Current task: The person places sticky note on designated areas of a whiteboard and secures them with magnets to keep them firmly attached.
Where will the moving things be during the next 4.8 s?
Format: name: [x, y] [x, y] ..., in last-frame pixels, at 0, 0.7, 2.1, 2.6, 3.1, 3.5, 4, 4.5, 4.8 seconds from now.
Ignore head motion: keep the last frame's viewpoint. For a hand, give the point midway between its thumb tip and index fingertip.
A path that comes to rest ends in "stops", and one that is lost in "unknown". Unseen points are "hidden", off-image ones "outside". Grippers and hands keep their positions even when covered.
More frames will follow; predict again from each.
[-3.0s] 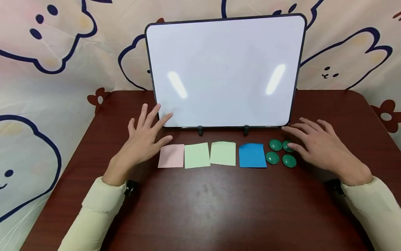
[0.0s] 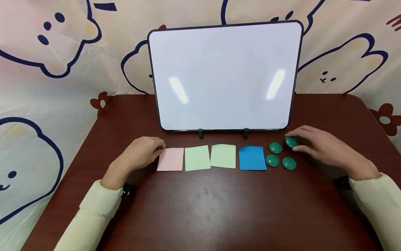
pink sticky note: [170, 160] [172, 156] [173, 134] [179, 123] [185, 119] stops
round green magnet: [291, 142] [283, 145] [277, 148] [277, 149] [278, 148] [278, 149] [275, 150] [273, 151] [271, 153]
left hand: [159, 152] [159, 149] [160, 123] [165, 114] [171, 109] stops
right hand: [287, 144] [278, 146] [273, 150] [274, 150] [274, 150] [274, 151] [271, 152] [268, 153] [266, 154]

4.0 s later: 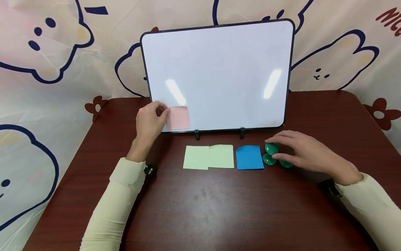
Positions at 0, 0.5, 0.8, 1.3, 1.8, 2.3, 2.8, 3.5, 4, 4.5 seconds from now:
round green magnet: [271, 149] [269, 150] [267, 151] [265, 154] [261, 154] [254, 152] [246, 153] [241, 155] [233, 156] [225, 157]
right hand: [267, 151] [264, 152] [263, 153] [260, 156] [256, 157] [249, 155] [241, 156] [235, 158] [227, 159] [219, 160]

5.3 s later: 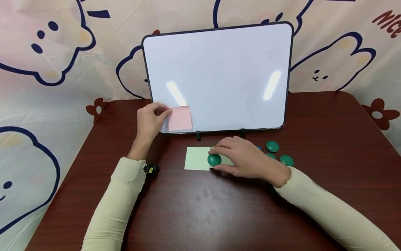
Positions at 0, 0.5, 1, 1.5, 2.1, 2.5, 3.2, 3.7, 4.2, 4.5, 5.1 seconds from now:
round green magnet: [214, 160] [207, 160] [197, 164] [194, 156] [187, 144] [180, 133] [178, 113] [177, 109] [175, 106] [177, 109] [178, 109]
right hand: [208, 161] [201, 163] [191, 166] [189, 158] [181, 145] [174, 135] [173, 114] [172, 111] [170, 107] [171, 110] [171, 110]

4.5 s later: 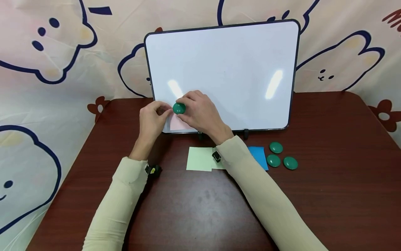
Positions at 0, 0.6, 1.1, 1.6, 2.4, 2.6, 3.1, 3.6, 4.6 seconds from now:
left hand: [168, 108] [168, 108] [169, 108] [168, 108] [168, 108] [169, 108] [169, 108] [171, 109] [190, 154]
right hand: [173, 110] [174, 110] [176, 109] [176, 110] [177, 110] [180, 116] [191, 123] [196, 130] [219, 151]

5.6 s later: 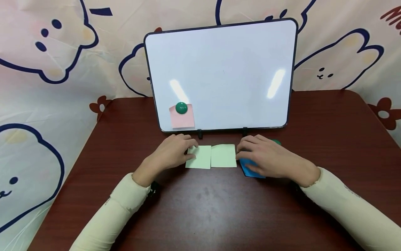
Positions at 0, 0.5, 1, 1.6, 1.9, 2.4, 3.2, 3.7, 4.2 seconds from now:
left hand: [191, 154] [190, 152] [189, 153] [188, 154] [186, 151] [183, 152] [179, 148] [182, 146] [183, 144]
right hand: [237, 163] [248, 152] [263, 146] [270, 147] stops

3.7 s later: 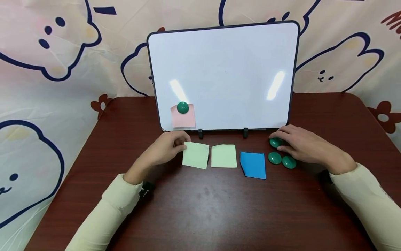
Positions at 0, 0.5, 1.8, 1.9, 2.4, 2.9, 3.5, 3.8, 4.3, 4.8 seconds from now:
light green sticky note: [195, 155] [196, 154] [195, 148] [196, 148] [197, 142] [200, 135] [203, 129] [207, 122] [207, 117] [207, 116]
left hand: [183, 145] [184, 144] [182, 140] [182, 140] [183, 135] [186, 127] [187, 122] [191, 115] [193, 109] [194, 108]

